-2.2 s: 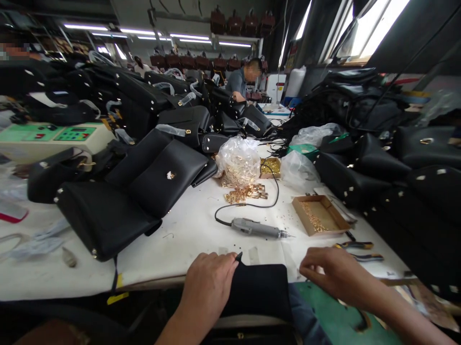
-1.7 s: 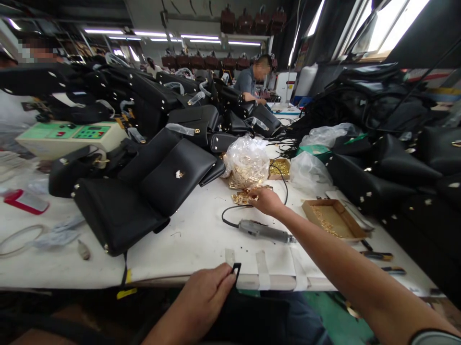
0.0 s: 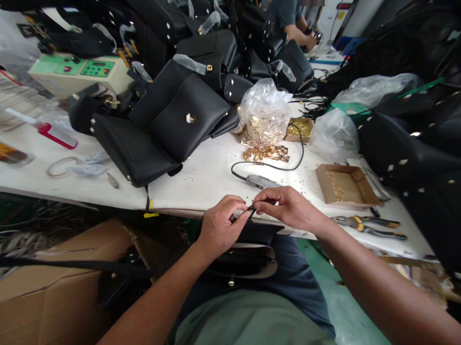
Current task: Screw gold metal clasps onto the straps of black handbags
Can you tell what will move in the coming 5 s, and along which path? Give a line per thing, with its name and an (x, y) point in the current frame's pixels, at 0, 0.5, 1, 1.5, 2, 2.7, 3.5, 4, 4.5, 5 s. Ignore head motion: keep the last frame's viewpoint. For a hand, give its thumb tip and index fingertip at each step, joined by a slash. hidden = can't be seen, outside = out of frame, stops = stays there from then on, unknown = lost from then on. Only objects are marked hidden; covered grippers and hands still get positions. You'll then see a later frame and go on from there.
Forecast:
black handbag with beige-lined flap: (243, 253) (241, 252) (243, 253) (244, 253) (248, 259) (251, 266) (250, 264) (256, 262) (252, 255) (254, 253)
gold metal clasp: (253, 207) (250, 208) (250, 207) (250, 210) (251, 214) (254, 217) (254, 214) (252, 223) (251, 208) (250, 206)
left hand: (247, 212)/(247, 214) (244, 213)/(244, 213) (246, 212)/(247, 209) (248, 214)/(248, 215) (247, 222)/(254, 215) (248, 226)/(255, 217) (250, 224)/(251, 214) (248, 232)/(250, 230) (243, 224)/(250, 221) (244, 222)/(251, 216)
right hand: (255, 206)/(255, 212) (252, 213)/(251, 209) (253, 210)/(249, 209) (252, 212)/(249, 212) (255, 213)/(253, 213) (260, 229)/(256, 220) (259, 217)/(255, 215) (254, 219)/(254, 227) (246, 200)/(249, 207) (249, 199)/(249, 202)

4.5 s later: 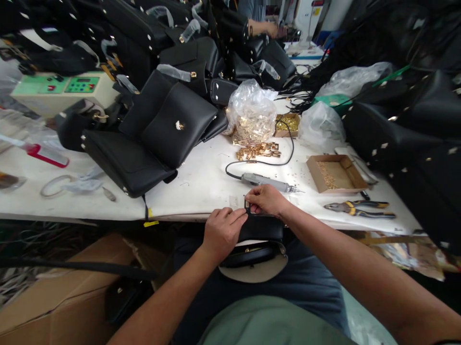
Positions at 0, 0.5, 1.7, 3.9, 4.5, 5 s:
right hand: (242, 198)/(247, 203) (246, 196)/(246, 200) (245, 204)/(246, 205) (310, 154)/(310, 153) (246, 197)/(250, 200) (248, 198)/(249, 201)

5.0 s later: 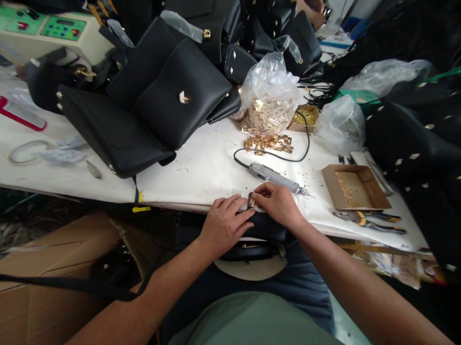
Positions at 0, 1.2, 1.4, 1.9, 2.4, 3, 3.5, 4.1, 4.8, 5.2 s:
black handbag with beige-lined flap: (254, 246) (256, 240) (256, 239) (256, 238) (256, 239) (255, 238) (260, 238) stops

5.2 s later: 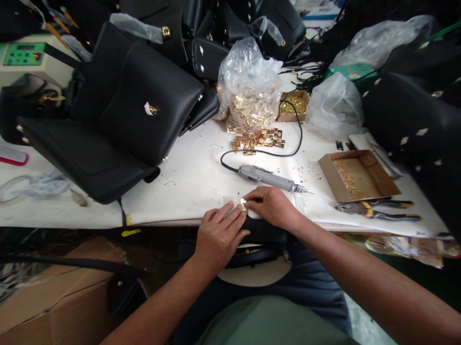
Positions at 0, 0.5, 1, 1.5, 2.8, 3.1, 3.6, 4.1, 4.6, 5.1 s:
black handbag with beige-lined flap: (256, 252) (257, 257) (256, 257) (254, 259) stops
grey electric screwdriver: (267, 178) (267, 178) (266, 168) (355, 129) (306, 161) (287, 173) (282, 177) (284, 179) stops
right hand: (247, 203)/(242, 202) (245, 203)/(241, 199) (270, 176)/(268, 166) (330, 126)/(327, 139) (280, 158)/(280, 175) (259, 172)/(263, 187) (255, 176)/(258, 188) (259, 175)/(263, 191) stops

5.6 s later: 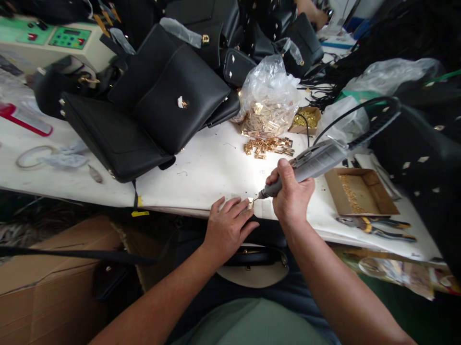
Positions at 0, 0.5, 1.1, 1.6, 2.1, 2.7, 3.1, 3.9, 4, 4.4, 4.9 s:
grey electric screwdriver: (305, 167) (296, 167) (293, 170) (295, 169) (296, 170) (275, 155) (273, 180) stops
left hand: (256, 223)/(255, 212) (256, 223)/(254, 212) (257, 223)/(256, 209) (257, 223)/(256, 210) (257, 223)/(256, 210) (256, 223)/(256, 210) (258, 227)/(252, 209) (249, 226)/(252, 219) stops
right hand: (282, 160)/(278, 178) (270, 163)/(268, 179) (261, 171)/(262, 183) (266, 168)/(266, 180) (265, 169)/(264, 181) (265, 165)/(272, 167) (262, 207)/(261, 196) (255, 215)/(249, 211) (255, 215)/(250, 211) (253, 204)/(251, 199) (255, 195)/(255, 199)

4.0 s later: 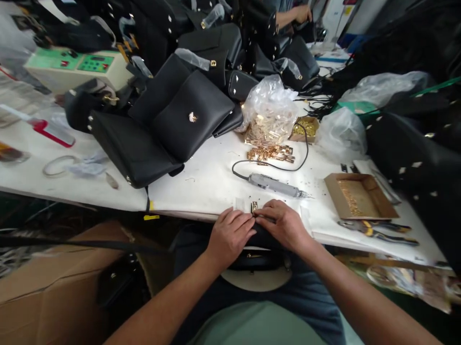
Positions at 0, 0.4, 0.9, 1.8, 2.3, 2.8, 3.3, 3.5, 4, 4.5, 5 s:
black handbag with beige-lined flap: (259, 257) (258, 253) (258, 252) (259, 250) (259, 249) (260, 249) (260, 247) (260, 249) (257, 252) (257, 254) (257, 256)
gold clasp backing plate: (254, 206) (255, 206) (255, 206) (254, 208) (267, 206) (256, 206) stops
left hand: (253, 230)/(257, 221) (254, 229)/(257, 221) (255, 228)/(257, 221) (255, 228)/(256, 221) (256, 227)/(257, 218) (256, 228)/(257, 217) (257, 227)/(257, 209) (257, 226)/(257, 209) (257, 227)/(256, 211) (254, 228)/(256, 216) (255, 233)/(256, 216)
right hand: (259, 219)/(255, 215) (258, 208)/(255, 203) (259, 198)/(259, 202) (256, 205)/(254, 206) (266, 200)/(265, 202) (260, 204)/(257, 205) (259, 203)/(258, 205) (259, 203)/(258, 205) (260, 212)/(258, 205) (260, 212)/(258, 206) (260, 205)/(257, 206)

